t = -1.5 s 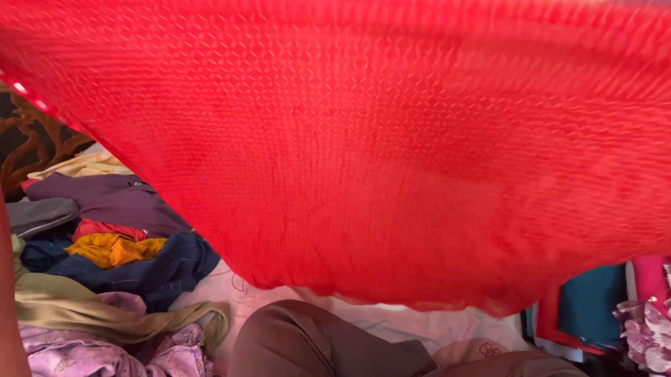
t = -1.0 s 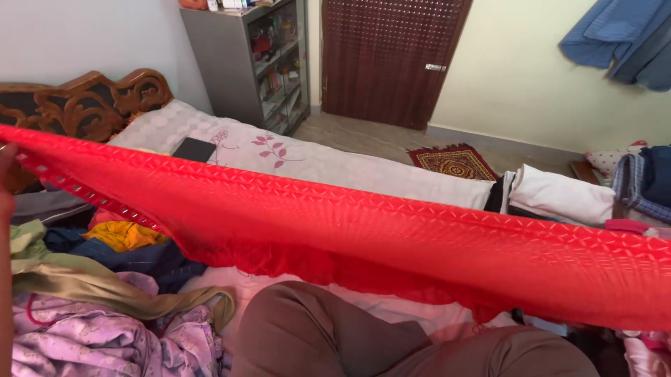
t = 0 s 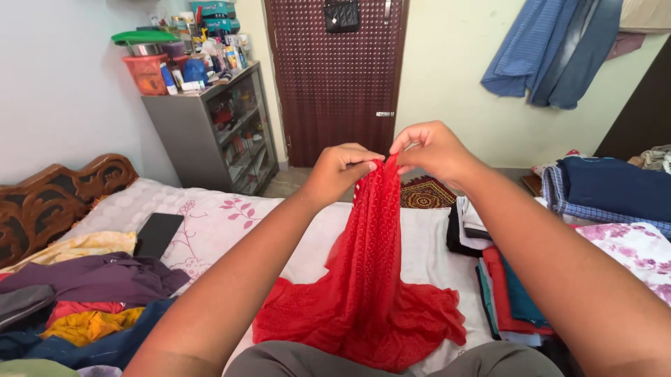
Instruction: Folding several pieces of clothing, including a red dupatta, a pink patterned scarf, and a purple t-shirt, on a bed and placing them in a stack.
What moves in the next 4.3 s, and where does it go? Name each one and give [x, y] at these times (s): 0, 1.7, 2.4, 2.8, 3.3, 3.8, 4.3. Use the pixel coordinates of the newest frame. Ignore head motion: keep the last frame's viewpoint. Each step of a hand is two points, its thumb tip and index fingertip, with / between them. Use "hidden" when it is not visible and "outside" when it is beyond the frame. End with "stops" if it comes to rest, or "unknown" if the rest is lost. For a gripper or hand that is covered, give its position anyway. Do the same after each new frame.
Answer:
red dupatta: [372, 283] [341, 364] [379, 318] [379, 325] [382, 321] [364, 301] [343, 275]
left hand: [372, 166]/[383, 160] [140, 129]/[147, 129] [398, 177]/[408, 166] [397, 187]/[408, 176] [389, 182]/[395, 180] [343, 124]/[348, 124] [241, 118]/[245, 118]

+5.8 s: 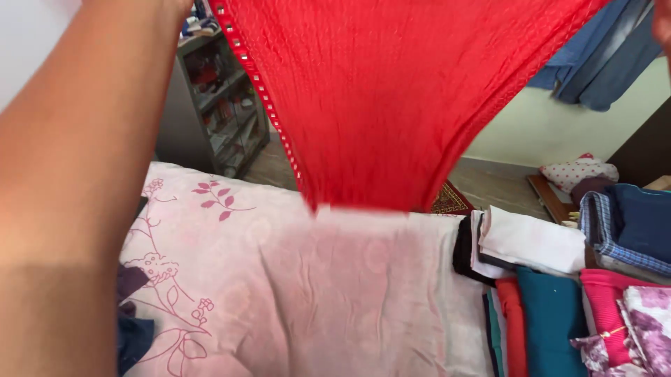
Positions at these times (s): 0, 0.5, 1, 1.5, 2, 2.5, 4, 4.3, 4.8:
red dupatta: [377, 84] [368, 284] [375, 285] [361, 238] [361, 234] [368, 235] [373, 291] [374, 286] [355, 285]
left hand: outside [207, 284]/[212, 286] [234, 296]/[240, 293] [291, 185]/[276, 177] [310, 283]/[312, 257] [280, 258]/[291, 248] [327, 299]/[321, 271] [372, 336]/[373, 295] [376, 270]/[367, 255]

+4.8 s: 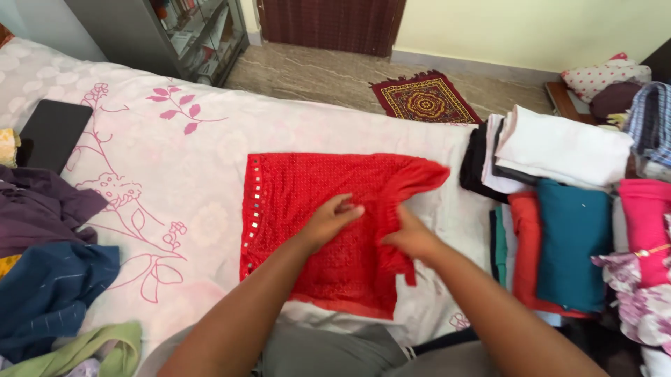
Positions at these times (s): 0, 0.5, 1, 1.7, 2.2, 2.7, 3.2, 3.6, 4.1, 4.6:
red dupatta: [335, 230] [319, 222] [312, 224] [298, 227] [301, 235] [299, 244] [300, 227] [308, 259] [315, 258] [314, 258]
left hand: [360, 214]/[351, 195] [318, 227]/[319, 180] [309, 205]/[305, 191] [261, 187]/[251, 186] [266, 236]/[243, 223] [273, 278]/[275, 247] [264, 280]/[283, 263] [278, 303]/[281, 298] [283, 264]/[277, 265] [274, 284]/[266, 279]
right hand: [384, 240]/[383, 203] [308, 265]/[308, 223] [293, 266]/[293, 228] [272, 287]/[271, 273] [321, 299]/[316, 260] [354, 300]/[336, 277] [343, 282]/[330, 270] [363, 297]/[357, 298] [353, 246]/[356, 259] [358, 283]/[365, 280]

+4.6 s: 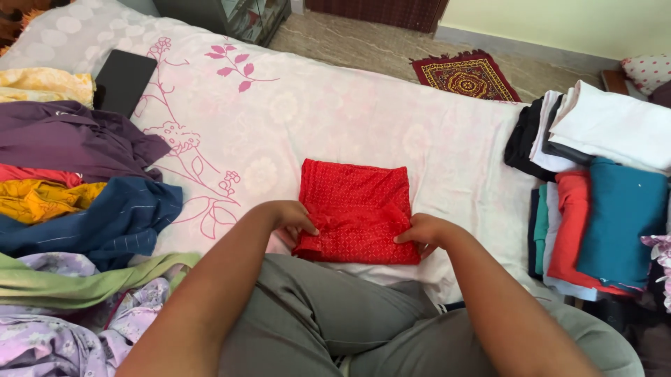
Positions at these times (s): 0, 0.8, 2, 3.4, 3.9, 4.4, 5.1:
red dupatta: [354, 213] [357, 197] [358, 177] [481, 196] outside outside outside
left hand: [316, 233]/[307, 229] [317, 219]/[318, 215] [342, 186]/[336, 155] [430, 157]/[431, 156] outside outside outside
right hand: [396, 241]/[402, 240] [402, 226]/[396, 221] [374, 187]/[383, 162] [545, 230]/[575, 191] outside outside outside

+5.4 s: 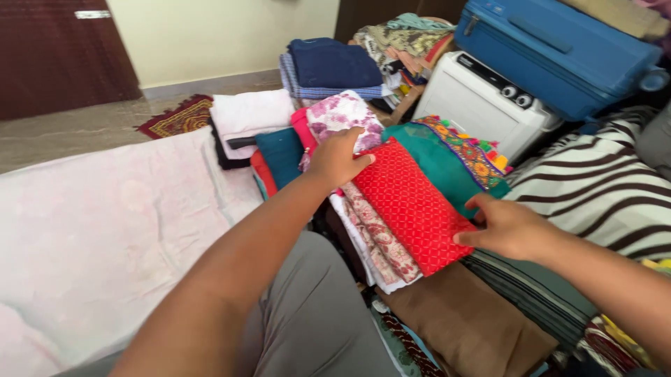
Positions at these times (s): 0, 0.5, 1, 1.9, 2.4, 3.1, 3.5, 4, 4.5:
left hand: [371, 163]/[361, 133] outside outside unknown
right hand: [459, 242]/[470, 212] [278, 244]/[259, 221] outside outside outside outside outside outside outside

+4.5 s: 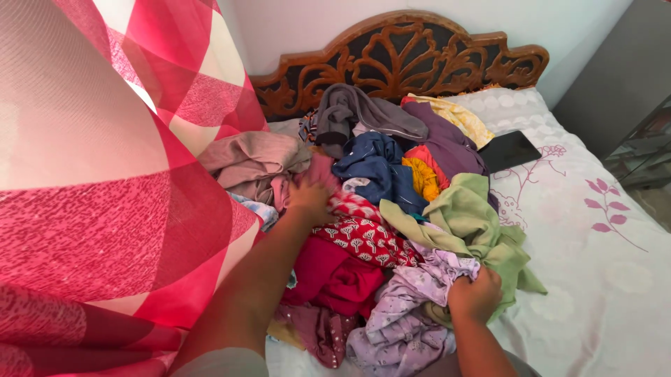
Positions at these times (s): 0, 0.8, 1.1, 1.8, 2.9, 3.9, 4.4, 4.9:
lilac floral garment: [414, 304] [410, 296] [443, 275] stops
dusty beige-pink scarf: [254, 162] [283, 199] [284, 207] [251, 196] [438, 224] stops
red garment with white tree print: [365, 232] [365, 232] [367, 300] [351, 299] [358, 297] [436, 254] [427, 257] [429, 251]
rose pink garment: [312, 176] [307, 259] [308, 274] [316, 243] [313, 231] [380, 352] [381, 342] [382, 330]
dark purple patterned scarf: hidden hidden hidden hidden hidden [328, 230] [343, 243] [273, 143]
rust brown garment: hidden hidden hidden hidden hidden [279, 244] [301, 235] [307, 215]
light blue mottled garment: [257, 215] [233, 253] [241, 312] stops
tan orange garment: hidden [341, 195] [341, 195] [341, 195] [328, 192] [389, 273] [429, 326] [429, 323]
left hand: [337, 223]/[332, 187] [334, 293]/[330, 291] [342, 317]/[338, 311] [237, 171]/[231, 176] [285, 208]/[256, 188] [393, 318]/[394, 289] [318, 248]/[310, 238] [230, 126]/[215, 105]
right hand: [464, 272]/[470, 263] [432, 264]/[441, 234] [369, 312]/[353, 276] [377, 313]/[379, 299] [385, 308]/[385, 296] [434, 278]/[446, 261] [442, 275]/[446, 265] [455, 274]/[454, 268]

